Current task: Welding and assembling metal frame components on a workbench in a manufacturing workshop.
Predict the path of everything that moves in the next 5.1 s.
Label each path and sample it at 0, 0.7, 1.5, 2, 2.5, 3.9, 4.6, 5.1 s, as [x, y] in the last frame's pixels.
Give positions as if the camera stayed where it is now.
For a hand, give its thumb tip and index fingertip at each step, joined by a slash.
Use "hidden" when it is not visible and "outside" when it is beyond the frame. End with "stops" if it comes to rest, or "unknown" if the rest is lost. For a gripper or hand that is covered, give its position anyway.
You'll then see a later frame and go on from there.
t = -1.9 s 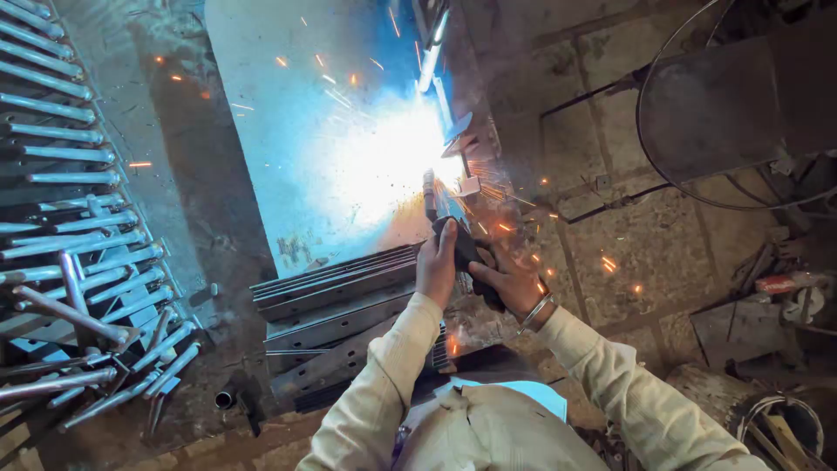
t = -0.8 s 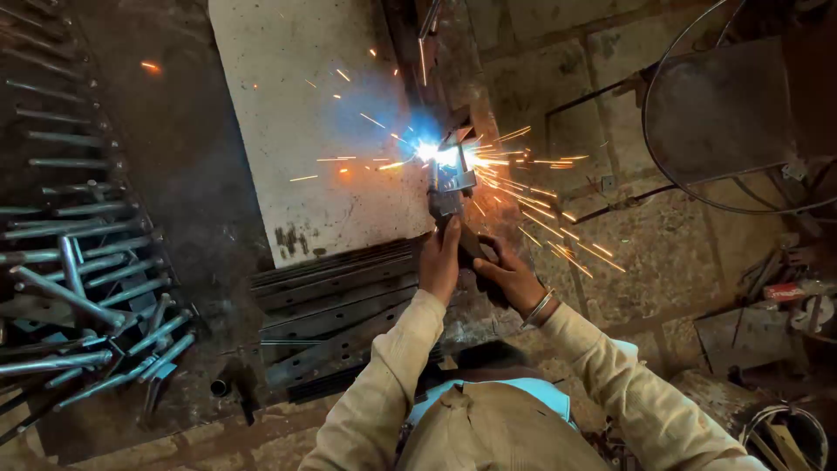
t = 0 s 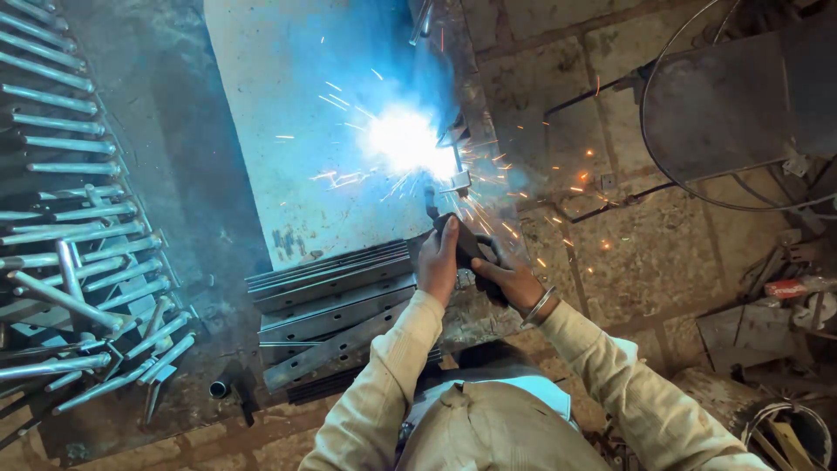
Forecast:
welding torch with black handle and cable: [455, 235] [458, 240] [459, 243] [463, 243] [452, 259] [506, 257] stops
left hand: [451, 222]/[458, 229] [455, 225]/[465, 237] [456, 226]/[461, 228] [453, 227]/[459, 233] [474, 278]/[474, 282] [495, 268]/[484, 278] [496, 271]/[492, 285] [494, 266]/[493, 280]
right hand: [475, 261]/[475, 241] [478, 264]/[475, 243] [478, 265]/[476, 241] [479, 264]/[478, 242] [490, 303]/[486, 259] [512, 270]/[512, 276] [508, 272]/[509, 276] [508, 266]/[504, 272]

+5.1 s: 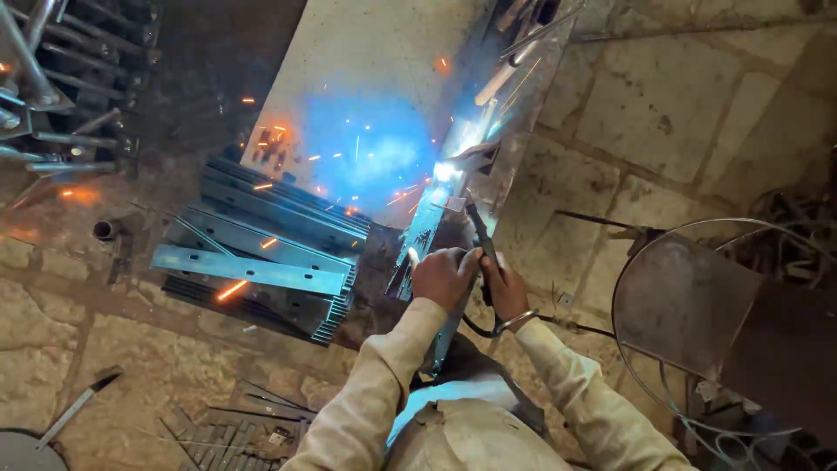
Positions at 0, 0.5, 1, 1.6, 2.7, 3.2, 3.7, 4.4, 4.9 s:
welding torch with black handle and cable: [485, 245] [477, 234] [463, 226] [543, 196] hidden hidden hidden [93, 221] [111, 250]
jig clamp screw with rod handle: [539, 33] [539, 33] [539, 33] [539, 33] [539, 33] [539, 33] [539, 33] [539, 33] [259, 291]
left hand: [478, 250]/[468, 264] [469, 243]/[463, 252] [456, 240]/[454, 237] [437, 269]/[427, 263] [344, 317]/[344, 332] unknown
right hand: [486, 257]/[479, 262] [477, 252]/[479, 259] [467, 245]/[473, 242] [553, 218]/[542, 213] outside/[502, 8] unknown

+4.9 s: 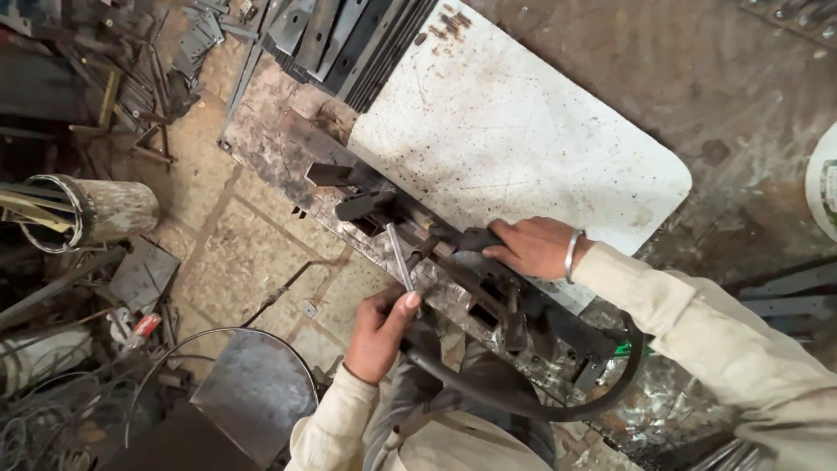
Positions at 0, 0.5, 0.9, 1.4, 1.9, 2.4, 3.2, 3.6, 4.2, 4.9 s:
welding torch with black handle and cable: [473, 239] [460, 235] [457, 234] [459, 238] [455, 238] [457, 234] [460, 232] [462, 234] [463, 234] [576, 189]
left hand: [413, 297]/[409, 316] [414, 305]/[410, 328] [415, 305]/[418, 328] [413, 308]/[414, 331] [416, 310]/[418, 331] [418, 307]/[418, 329] [416, 306]/[418, 329] [415, 306]/[421, 330] [414, 308]/[419, 332] [404, 284]/[408, 299]
right hand: [487, 253]/[503, 236] [475, 250]/[487, 228] [474, 250]/[494, 227] [474, 252]/[489, 223] [473, 252]/[484, 218] [473, 249]/[482, 211] [474, 247]/[486, 218] [478, 246]/[491, 218] [478, 244]/[490, 216] [601, 225]/[587, 224]

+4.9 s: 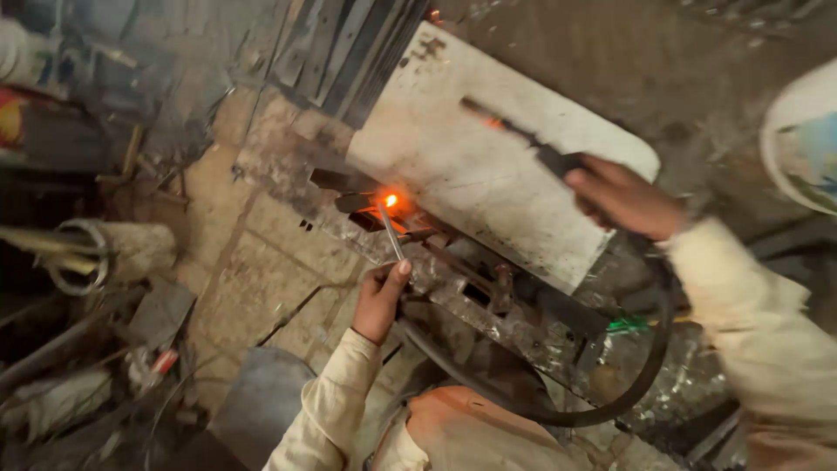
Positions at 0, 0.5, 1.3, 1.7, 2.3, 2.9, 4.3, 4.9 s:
welding torch with black handle and cable: [549, 157] [662, 200] [833, 264] [720, 229] [740, 302] stops
jig clamp screw with rod handle: [392, 237] [507, 219] [507, 219] [507, 219] [481, 257] hidden [493, 306] [493, 306]
left hand: [405, 264]/[411, 281] [492, 275]/[487, 269] [434, 281]/[442, 278] [360, 260]/[370, 251] [423, 242]/[414, 218] [430, 235]/[423, 206] [435, 228]/[430, 199] [437, 240]/[438, 208]

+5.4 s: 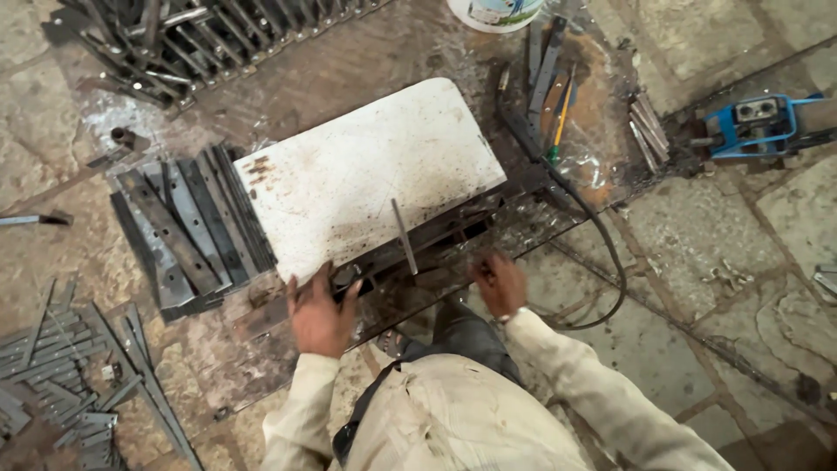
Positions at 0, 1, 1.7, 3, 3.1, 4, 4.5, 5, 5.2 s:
flat steel bar with two welded rods: [412, 249] [412, 249] [412, 249] [427, 207] [414, 178] [387, 178] [391, 176] [379, 193] [377, 188]
left hand: [358, 283]/[328, 262] [370, 298]/[346, 288] [300, 340]/[312, 339] [413, 220]/[407, 229] [401, 192]/[399, 196] [373, 260]/[360, 275] [375, 252]/[365, 264] [358, 271]/[348, 279] [359, 267]/[352, 277]
right hand: [469, 267]/[478, 259] [597, 194]/[612, 182] [515, 254]/[525, 255] [447, 203]/[448, 204] [432, 170]/[434, 172] [468, 206]/[489, 195] [469, 206]/[482, 200] [456, 222]/[462, 216] [458, 217]/[463, 211]

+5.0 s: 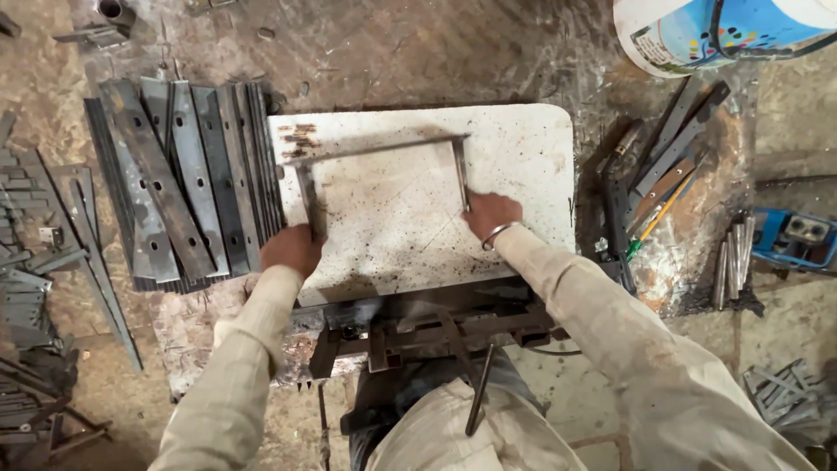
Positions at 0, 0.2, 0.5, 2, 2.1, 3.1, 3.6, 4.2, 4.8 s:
flat steel bar with two welded rods: [379, 149] [378, 142] [375, 141] [346, 166] [325, 184] hidden hidden outside [307, 108]
left hand: [326, 236]/[312, 239] [329, 232]/[317, 238] [329, 237]/[316, 241] [237, 119]/[229, 121] [153, 94]/[167, 108] unknown
right hand: [461, 215]/[470, 208] [465, 209]/[473, 202] [467, 210]/[478, 203] [459, 75]/[468, 74] [470, 43]/[487, 54] unknown

